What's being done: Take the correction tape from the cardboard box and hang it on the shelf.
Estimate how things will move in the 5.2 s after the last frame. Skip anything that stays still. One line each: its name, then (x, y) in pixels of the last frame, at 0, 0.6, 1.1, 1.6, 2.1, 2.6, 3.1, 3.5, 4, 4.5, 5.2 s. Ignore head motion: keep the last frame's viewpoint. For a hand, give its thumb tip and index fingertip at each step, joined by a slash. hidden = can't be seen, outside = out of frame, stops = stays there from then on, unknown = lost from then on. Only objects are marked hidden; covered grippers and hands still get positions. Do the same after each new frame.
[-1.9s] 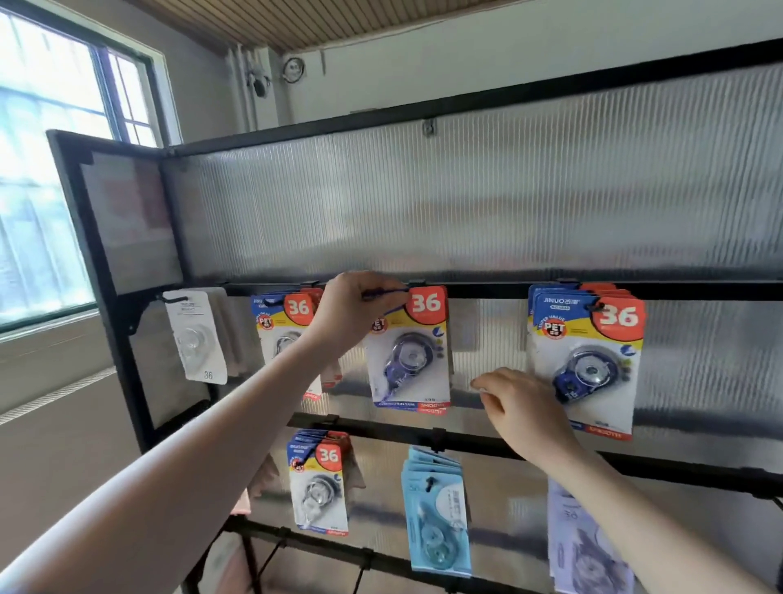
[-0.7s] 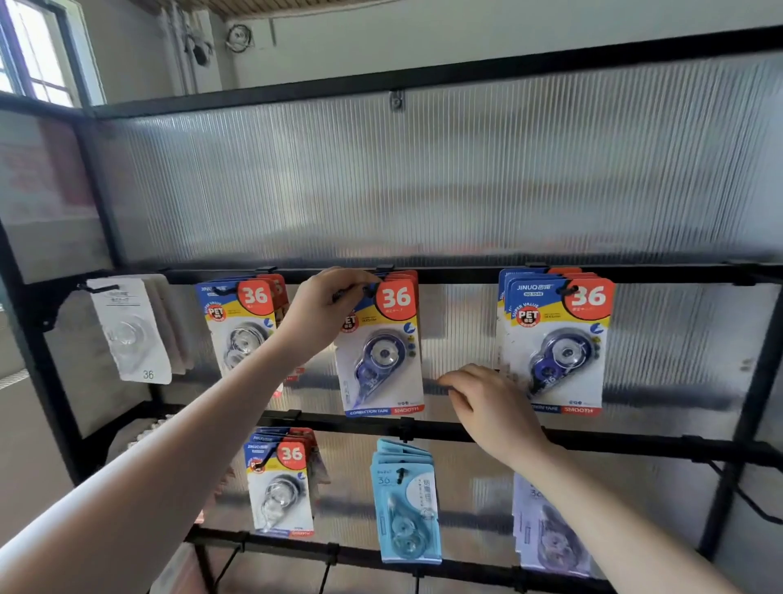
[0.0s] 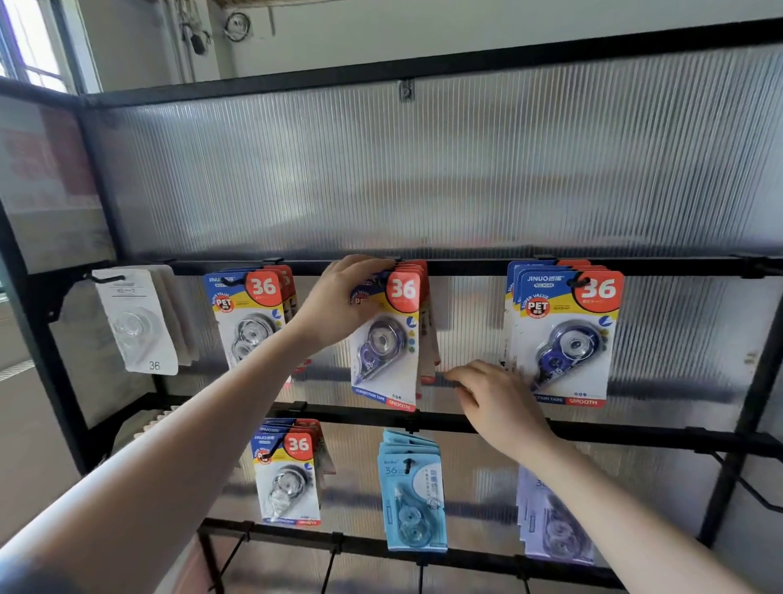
left hand: (381, 302)/(391, 264) (394, 311)/(384, 269) (394, 306)/(383, 270) (382, 311)/(371, 266) (344, 447)/(331, 397) outside/(308, 571) outside outside outside outside outside
right hand: (460, 382)/(442, 369) (455, 386)/(439, 374) (457, 391)/(441, 376) (459, 402)/(442, 386) (461, 474)/(452, 464) outside/(435, 585) outside outside outside outside outside

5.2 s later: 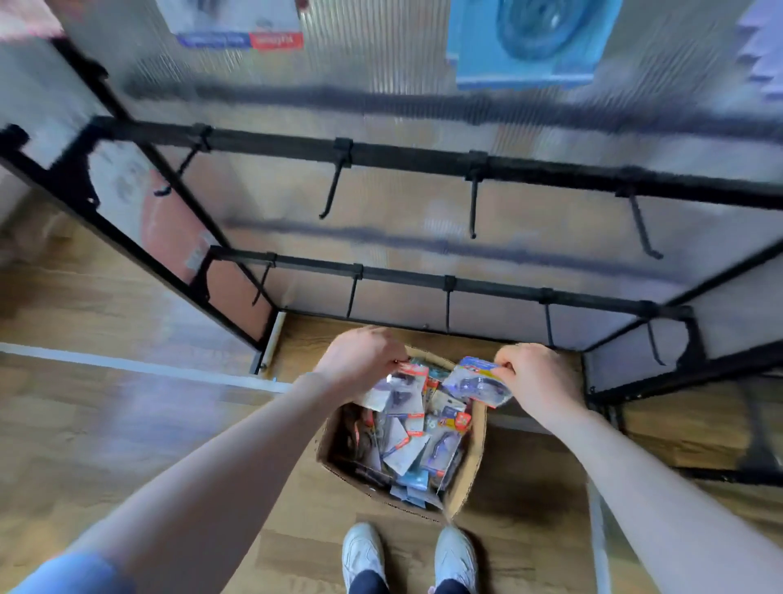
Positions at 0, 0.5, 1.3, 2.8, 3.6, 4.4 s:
blue correction tape pack: (394, 387) (491, 190) hidden hidden hidden hidden
blue correction tape pack: (478, 382) (724, 242) hidden hidden hidden hidden
left hand: (404, 356)/(405, 352) (540, 89)/(529, 96) unknown
right hand: (493, 359)/(494, 365) outside/(765, 152) unknown

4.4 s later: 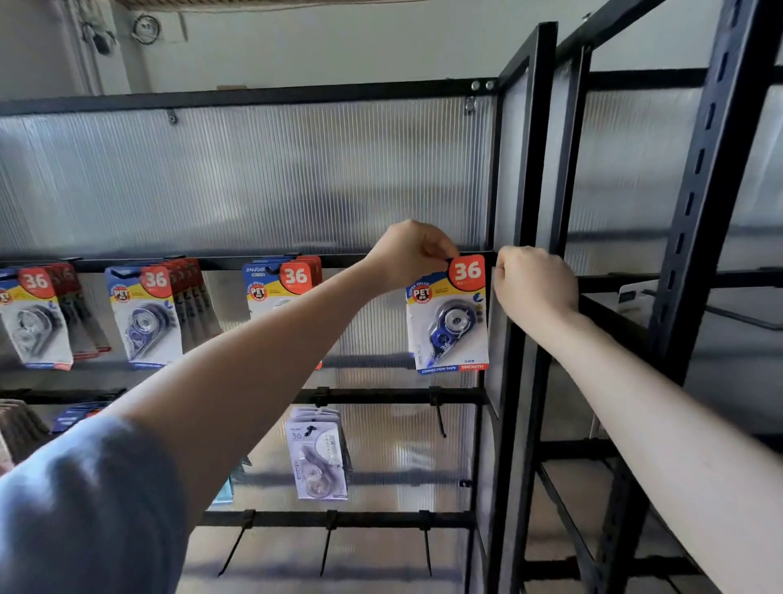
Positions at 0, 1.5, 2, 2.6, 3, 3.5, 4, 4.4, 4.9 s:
left hand: (447, 264)/(453, 259) (430, 264)/(442, 250) (348, 355)/(353, 324) (120, 587)/(133, 546) outside outside outside outside outside
right hand: (515, 260)/(506, 267) (512, 345)/(512, 348) (436, 382)/(439, 378) (253, 557)/(264, 545) outside outside outside outside outside

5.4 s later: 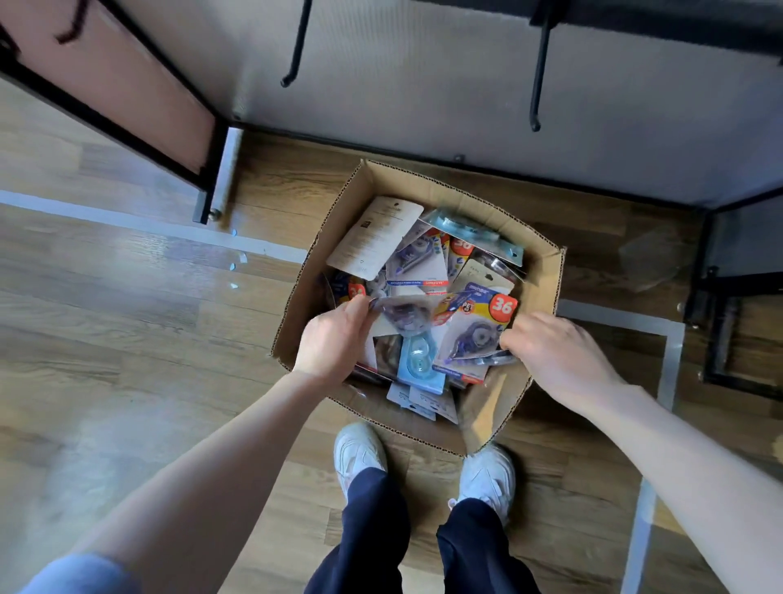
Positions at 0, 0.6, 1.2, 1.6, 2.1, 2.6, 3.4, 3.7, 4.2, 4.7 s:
blue correction tape pack: (406, 314) (357, 326) hidden hidden hidden hidden hidden hidden hidden hidden
blue correction tape pack: (487, 356) (505, 354) hidden hidden hidden hidden hidden hidden hidden hidden
left hand: (377, 306)/(358, 316) (309, 283)/(298, 282) unknown
right hand: (528, 369)/(515, 358) (555, 326)/(541, 322) unknown

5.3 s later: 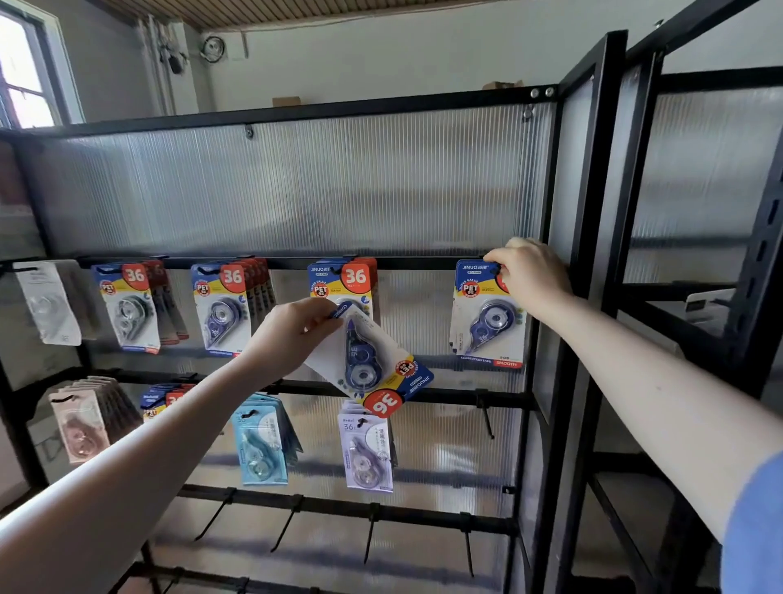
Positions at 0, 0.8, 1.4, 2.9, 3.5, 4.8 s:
blue correction tape pack: (368, 359) (386, 338) (452, 323) (486, 317) (489, 315) hidden
left hand: (337, 315)/(336, 314) (350, 293)/(347, 293) (342, 348)/(336, 343) (362, 376)/(360, 365) (351, 378)/(347, 367) outside/(185, 579)
right hand: (499, 264)/(489, 251) (433, 381)/(432, 356) (470, 288)/(472, 279) (501, 260)/(481, 260) (508, 256)/(484, 252) outside

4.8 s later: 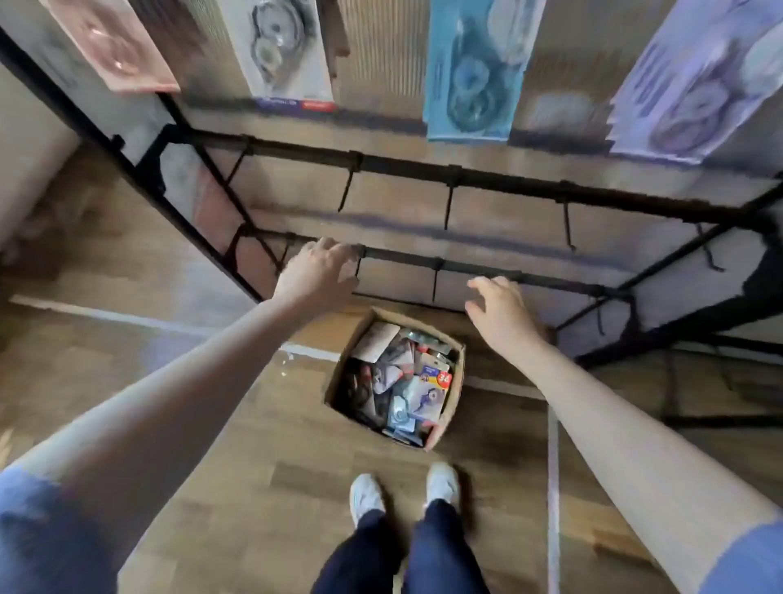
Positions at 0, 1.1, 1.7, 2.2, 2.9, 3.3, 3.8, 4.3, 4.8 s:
blue correction tape pack: (429, 394) (426, 393) (421, 397) (428, 369) (404, 277) (447, 176) hidden hidden hidden
white correction tape pack: (374, 340) (381, 342) (373, 345) (361, 346) (288, 275) (183, 176) hidden hidden hidden
left hand: (354, 276)/(353, 254) (361, 361)/(370, 345) (355, 349)/(349, 355) (343, 344)/(344, 341) (307, 225)/(309, 225) (238, 84)/(235, 96) outside unknown
right hand: (470, 299)/(468, 281) (435, 384)/(437, 369) (431, 385)/(433, 387) (441, 361)/(443, 363) (434, 242)/(437, 246) (467, 108)/(473, 123) outside unknown

